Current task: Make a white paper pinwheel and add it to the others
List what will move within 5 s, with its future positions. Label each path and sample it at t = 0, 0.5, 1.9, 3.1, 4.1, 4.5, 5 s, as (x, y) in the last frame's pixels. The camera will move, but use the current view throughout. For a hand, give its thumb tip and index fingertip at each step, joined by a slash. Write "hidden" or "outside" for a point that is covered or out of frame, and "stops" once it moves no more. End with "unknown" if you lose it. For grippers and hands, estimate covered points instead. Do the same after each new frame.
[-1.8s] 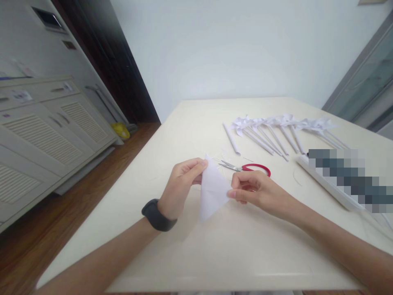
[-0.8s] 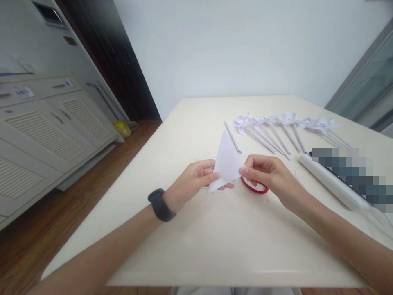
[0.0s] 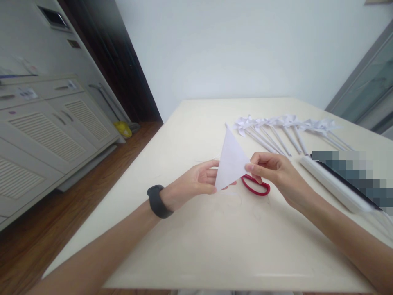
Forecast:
white square paper sheet: (231, 161) (220, 176) (225, 174) (225, 172) (223, 177) (226, 204) (229, 218)
left hand: (227, 190)/(235, 167) (225, 180)/(229, 173) (218, 175)/(216, 178) (219, 175)/(216, 176) (217, 168)/(213, 174) (226, 191)/(221, 195) (224, 202)/(226, 208)
right hand: (247, 166)/(259, 177) (235, 183)/(245, 191) (240, 178)/(250, 186) (239, 175)/(252, 185) (232, 191)/(243, 198) (237, 188)/(232, 179) (238, 198)/(233, 202)

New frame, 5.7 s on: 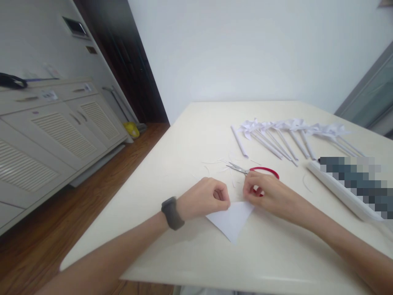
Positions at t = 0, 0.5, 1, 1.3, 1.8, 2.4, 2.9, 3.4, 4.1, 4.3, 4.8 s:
white square paper sheet: (232, 219) (231, 217) (231, 208) (227, 203) (225, 207) (226, 205) (236, 220) (236, 220) (243, 218) (247, 215) (244, 217)
left hand: (228, 203)/(228, 208) (232, 203)/(230, 207) (233, 196)/(229, 201) (228, 192)/(224, 195) (227, 195)/(224, 199) (227, 195)/(224, 198) (237, 207)/(234, 211) (233, 205)/(232, 209) (232, 204)/(230, 208) (226, 200)/(225, 203) (225, 188)/(225, 193)
right hand: (251, 192)/(252, 199) (235, 201)/(236, 205) (243, 193)/(245, 198) (250, 187)/(253, 193) (245, 188)/(248, 191) (250, 181)/(253, 186) (238, 203)/(243, 207) (240, 204)/(243, 210) (248, 202)/(251, 210) (253, 202)/(257, 208) (249, 205)/(254, 208)

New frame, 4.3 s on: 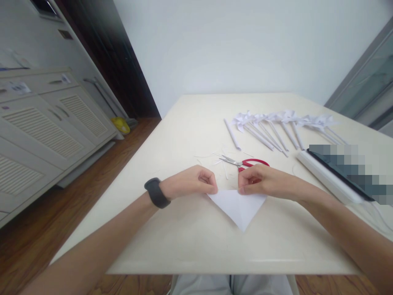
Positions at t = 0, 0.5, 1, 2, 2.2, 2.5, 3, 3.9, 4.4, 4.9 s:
white square paper sheet: (238, 205) (236, 207) (228, 199) (231, 172) (225, 175) (226, 187) (227, 178) (220, 172) (224, 188) (232, 195)
left hand: (218, 192)/(216, 195) (216, 181)/(217, 185) (225, 197)/(229, 190) (227, 174)/(236, 163) (224, 173)/(228, 165) (230, 184)/(231, 174) (229, 176)/(231, 166) (226, 171)/(230, 160) (228, 176)/(230, 175) (230, 201)/(238, 188)
right hand: (244, 192)/(248, 198) (240, 195)/(245, 198) (238, 185)/(243, 189) (239, 168)/(236, 154) (238, 175)/(236, 152) (238, 169)/(236, 151) (235, 172)/(237, 173) (236, 177)/(224, 153) (235, 168)/(230, 173) (232, 173)/(242, 178)

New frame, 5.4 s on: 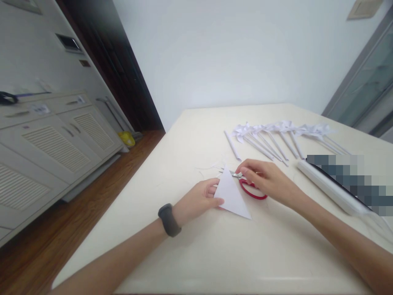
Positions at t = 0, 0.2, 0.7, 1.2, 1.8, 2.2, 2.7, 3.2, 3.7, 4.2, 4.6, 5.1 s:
white square paper sheet: (231, 196) (237, 206) (233, 200) (235, 191) (238, 189) (236, 181) (238, 180) (236, 180) (230, 174) (230, 172) (226, 170) (226, 170)
left hand: (228, 204)/(235, 187) (231, 213)/(240, 200) (231, 209)/(237, 203) (232, 211)/(237, 200) (232, 199)/(233, 209) (232, 196)/(235, 203) (232, 197)/(235, 201) (228, 191)/(230, 201) (225, 186)/(231, 199) (224, 182)/(228, 195) (220, 179)/(222, 188) (218, 178)/(221, 187)
right hand: (245, 171)/(241, 177) (232, 190)/(240, 194) (259, 156)/(262, 139) (236, 185)/(240, 192) (238, 182)/(242, 191) (235, 186)/(236, 192) (237, 184)/(239, 191) (260, 160)/(258, 152) (235, 180)/(239, 191) (237, 177)/(244, 189) (239, 179)/(249, 190) (239, 179)/(255, 192)

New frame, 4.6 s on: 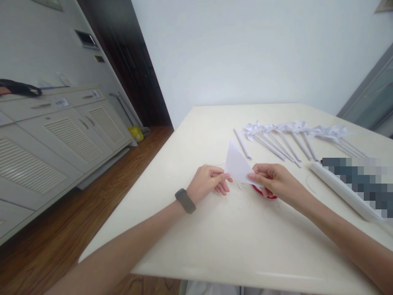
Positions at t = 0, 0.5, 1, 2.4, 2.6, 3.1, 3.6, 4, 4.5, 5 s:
white square paper sheet: (238, 166) (237, 167) (247, 183) (233, 184) (235, 184) (231, 180) (236, 183) (239, 173) (243, 165) (243, 168)
left hand: (232, 174)/(232, 184) (230, 174)/(231, 183) (238, 188)/(237, 198) (245, 185)/(252, 179) (246, 186)/(253, 182) (240, 184)/(243, 182) (248, 190)/(251, 175) (239, 176)/(249, 170) (243, 182)/(239, 169) (244, 186)/(239, 171)
right hand: (251, 176)/(261, 187) (251, 176)/(267, 190) (250, 179)/(261, 184) (241, 188)/(242, 188) (242, 189)/(243, 191) (250, 181)/(250, 183) (245, 179)/(246, 182) (254, 169)/(254, 176) (254, 169)/(248, 178) (243, 182)/(243, 173)

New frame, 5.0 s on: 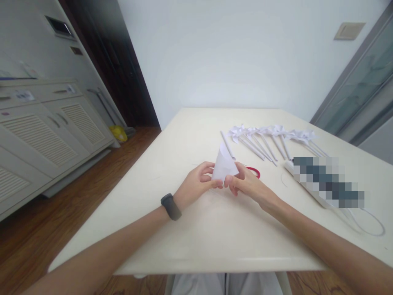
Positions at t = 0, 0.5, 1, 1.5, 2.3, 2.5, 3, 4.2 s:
white square paper sheet: (224, 166) (224, 167) (221, 172) (221, 180) (224, 190) (223, 193) (224, 203) (222, 170)
left hand: (224, 182)/(221, 170) (218, 181)/(228, 172) (221, 175)/(223, 169) (223, 180)/(224, 174) (219, 176)/(220, 176) (222, 182)/(223, 179) (225, 196)/(228, 187) (218, 173)/(224, 164)
right hand: (224, 179)/(225, 171) (228, 175)/(226, 166) (231, 172)/(225, 167) (230, 170)/(228, 177) (229, 176)/(228, 186) (228, 179)/(226, 187) (226, 181)/(230, 188) (236, 167)/(236, 174)

